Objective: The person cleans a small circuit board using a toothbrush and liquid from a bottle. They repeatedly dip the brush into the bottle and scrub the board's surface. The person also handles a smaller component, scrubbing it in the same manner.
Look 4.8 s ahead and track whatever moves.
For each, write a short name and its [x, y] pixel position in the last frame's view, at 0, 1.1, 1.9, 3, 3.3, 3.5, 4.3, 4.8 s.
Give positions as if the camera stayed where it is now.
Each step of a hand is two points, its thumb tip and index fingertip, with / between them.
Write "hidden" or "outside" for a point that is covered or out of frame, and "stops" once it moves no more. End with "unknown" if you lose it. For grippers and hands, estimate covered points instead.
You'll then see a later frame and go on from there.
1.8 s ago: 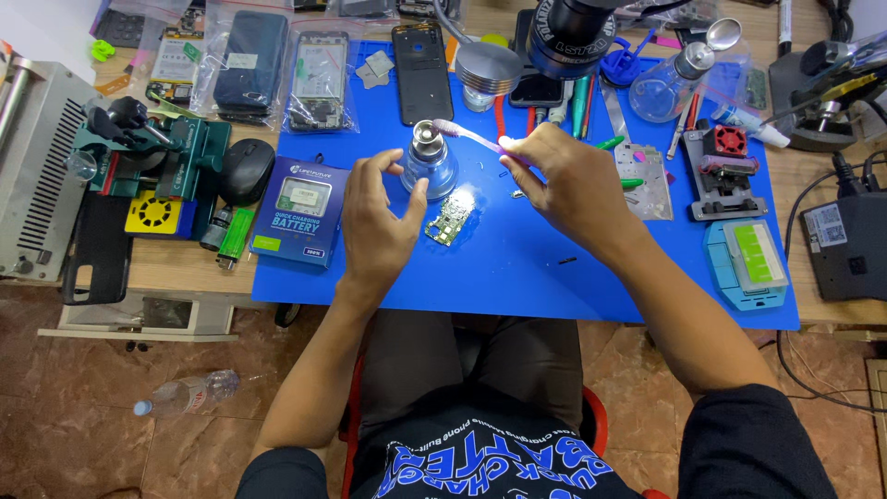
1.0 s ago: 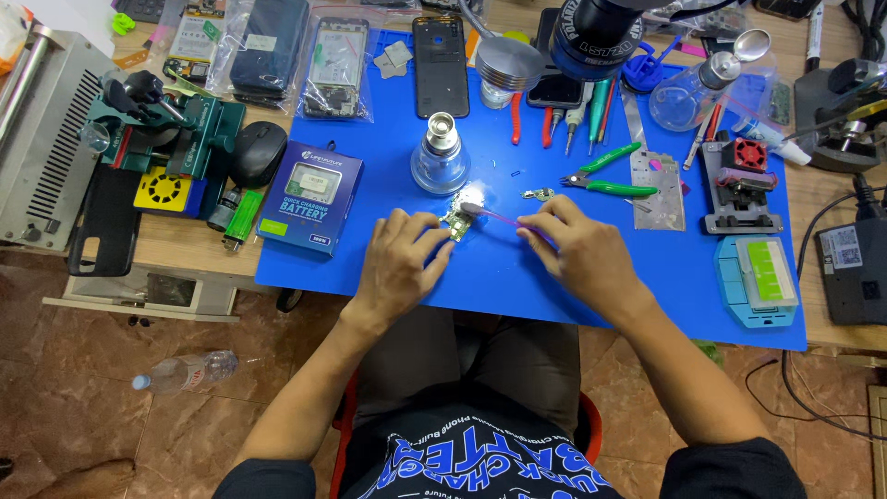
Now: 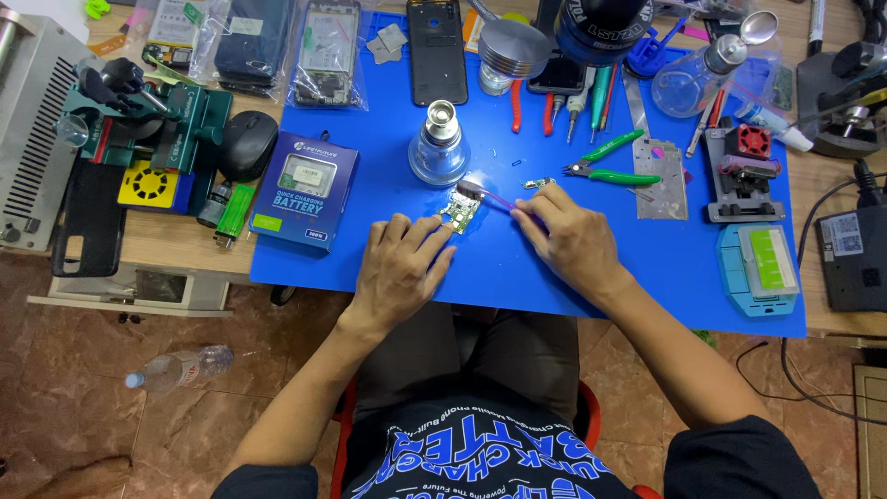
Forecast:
pink and purple toothbrush: [510, 208] [504, 245] [503, 223] [489, 236] [503, 224] [511, 221] [509, 242] [517, 237]
left hand: [454, 247]/[450, 227] [449, 247]/[449, 229] [449, 249]/[449, 230] [453, 254]/[446, 231] [458, 257]/[449, 230] [457, 250]/[448, 231] [445, 239]/[449, 231] [442, 207]/[461, 208]
right hand: [516, 209]/[524, 215] [514, 248]/[519, 251] [510, 223]/[518, 227] [493, 237]/[502, 240] [508, 226]/[516, 231] [514, 225]/[519, 227] [513, 247]/[520, 250] [524, 238]/[528, 241]

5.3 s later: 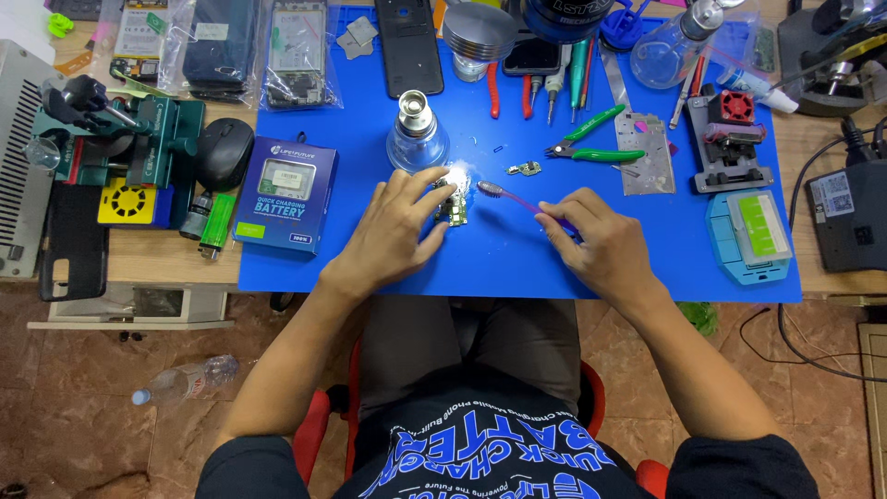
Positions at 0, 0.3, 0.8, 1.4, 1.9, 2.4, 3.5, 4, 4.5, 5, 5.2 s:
pink and purple toothbrush: [534, 209] [536, 211] [500, 228] [505, 215] [513, 202] [489, 129] [491, 225] [484, 223] [482, 208] stops
small phone circuit board: [450, 198] [446, 202] [443, 207] [443, 209] [443, 207] [441, 204] [437, 199] [433, 201] stops
left hand: [445, 226]/[457, 190] [452, 226]/[436, 191] [434, 216]/[435, 204] [433, 217]/[434, 205] [430, 218]/[433, 205] [431, 217]/[431, 187] [432, 214]/[426, 207] [428, 217]/[416, 186] [416, 218]/[416, 178] stops
right hand: [541, 213]/[546, 217] [542, 214]/[548, 219] [504, 227]/[515, 233] [509, 216]/[520, 222] [518, 205]/[527, 208] [498, 137]/[496, 116] [499, 229]/[501, 228] [494, 229]/[496, 230] [490, 213]/[497, 215] stops

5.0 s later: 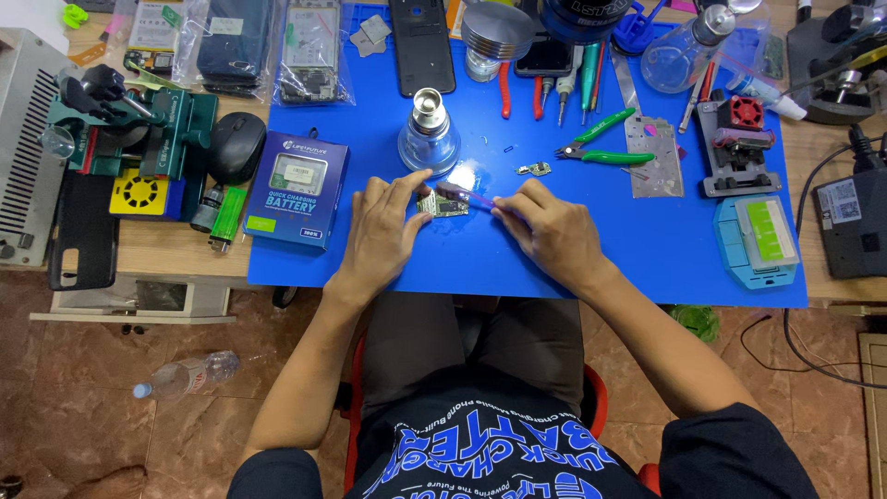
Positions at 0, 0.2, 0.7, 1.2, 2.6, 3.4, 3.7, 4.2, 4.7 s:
pink and purple toothbrush: [492, 204] [491, 208] [501, 206] [503, 203] [512, 219] [509, 214] [488, 234] [487, 229] [488, 219]
left hand: [430, 216]/[430, 173] [429, 216]/[431, 172] [432, 216]/[434, 173] [446, 222]/[436, 177] [449, 222]/[442, 199] [454, 228]/[439, 183] stops
right hand: [501, 208]/[503, 211] [499, 210]/[506, 212] [508, 210]/[512, 213] [511, 207]/[515, 210] [520, 225]/[525, 227] [514, 218]/[523, 223] [495, 237]/[503, 242] [493, 231]/[503, 238] [494, 222]/[504, 227]

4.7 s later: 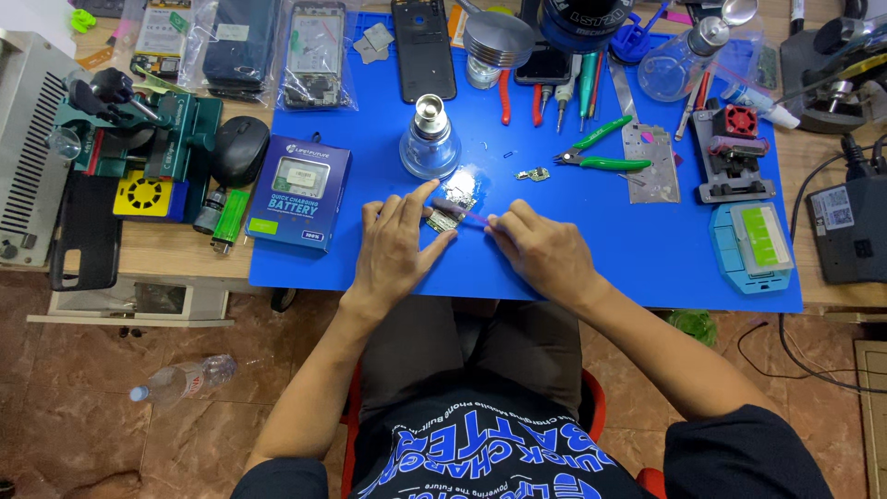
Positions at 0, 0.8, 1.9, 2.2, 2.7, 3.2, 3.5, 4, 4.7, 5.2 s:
pink and purple toothbrush: [488, 223] [504, 216] [498, 242] [504, 240] [511, 230] [506, 228] [499, 236] [493, 237] [491, 238] [490, 261]
left hand: [454, 233]/[436, 182] [455, 233]/[438, 185] [454, 232]/[440, 187] [454, 233]/[440, 187] [455, 235]/[441, 187] [453, 237]/[452, 222] stops
right hand: [494, 226]/[504, 231] [508, 220]/[519, 228] [509, 243]/[521, 252] [509, 245]/[523, 252] [516, 233]/[532, 243] [509, 234]/[520, 237] [508, 251]/[505, 243] [504, 255]/[496, 240] [504, 255]/[494, 239] [507, 282]/[495, 260]

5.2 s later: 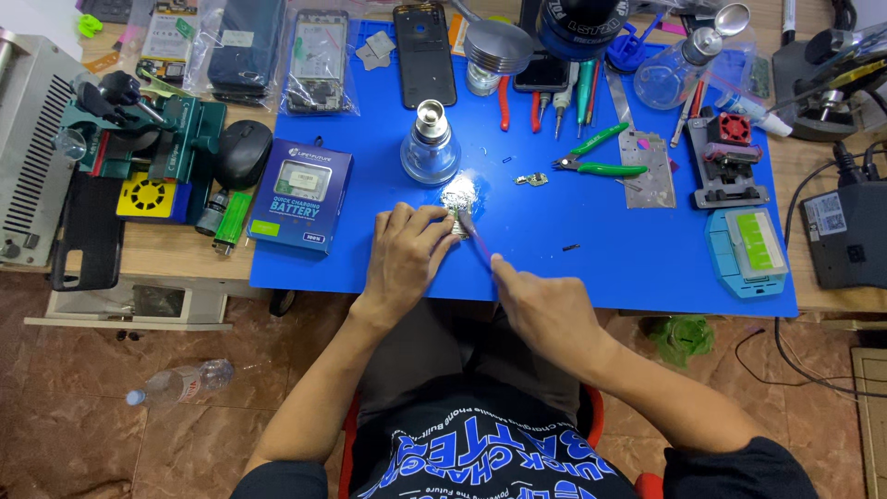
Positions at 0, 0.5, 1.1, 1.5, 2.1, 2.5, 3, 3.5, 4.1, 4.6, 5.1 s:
pink and purple toothbrush: [489, 262] [484, 254] [489, 232] [513, 205] [482, 225] [503, 203] [498, 205] [509, 220] [494, 249] [490, 230] [530, 179]
right hand: [507, 283]/[494, 261] [502, 277]/[488, 258] [503, 244]/[494, 234] [521, 213]/[514, 209] [491, 228]/[496, 229] [508, 207]/[517, 212] [503, 208]/[513, 212] [513, 225]/[524, 229] [499, 254]/[510, 258] [493, 234]/[506, 236] [539, 185]/[544, 180]

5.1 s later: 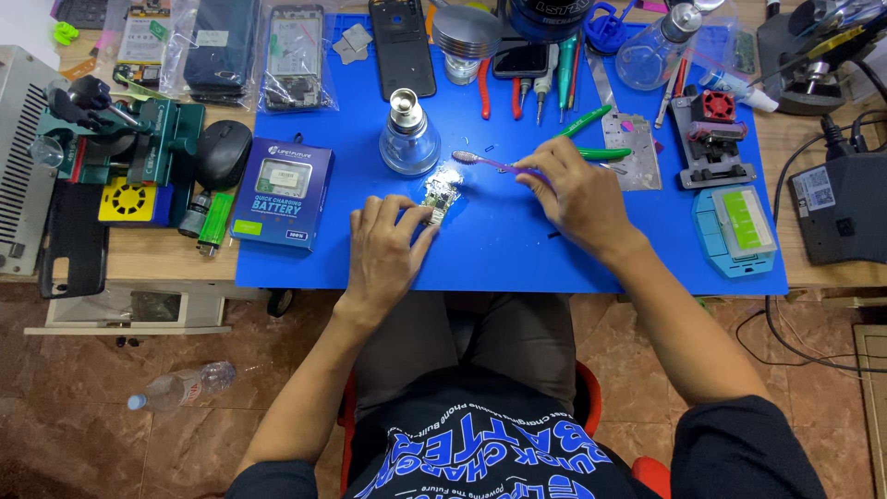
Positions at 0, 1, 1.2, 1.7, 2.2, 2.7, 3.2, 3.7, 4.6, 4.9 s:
pink and purple toothbrush: [510, 168] [479, 111] [472, 110] [488, 110] [482, 230] [467, 233] [453, 239] [450, 243] [466, 244] [465, 241]
left hand: [435, 226]/[427, 214] [427, 223]/[423, 201] [434, 226]/[421, 198] [436, 223]/[416, 204] [436, 225]/[420, 208] [434, 226]/[422, 204] [426, 230]/[414, 177] [427, 230]/[411, 173] [431, 227]/[422, 207] [433, 225]/[422, 209]
right hand: [519, 173]/[524, 168] [489, 113]/[490, 109] [485, 111]/[480, 108] [503, 120]/[496, 110] [485, 243]/[487, 236] [472, 244]/[471, 244] [464, 253]/[458, 248] [461, 256]/[455, 252] [480, 262]/[474, 259] [479, 260]/[477, 257]

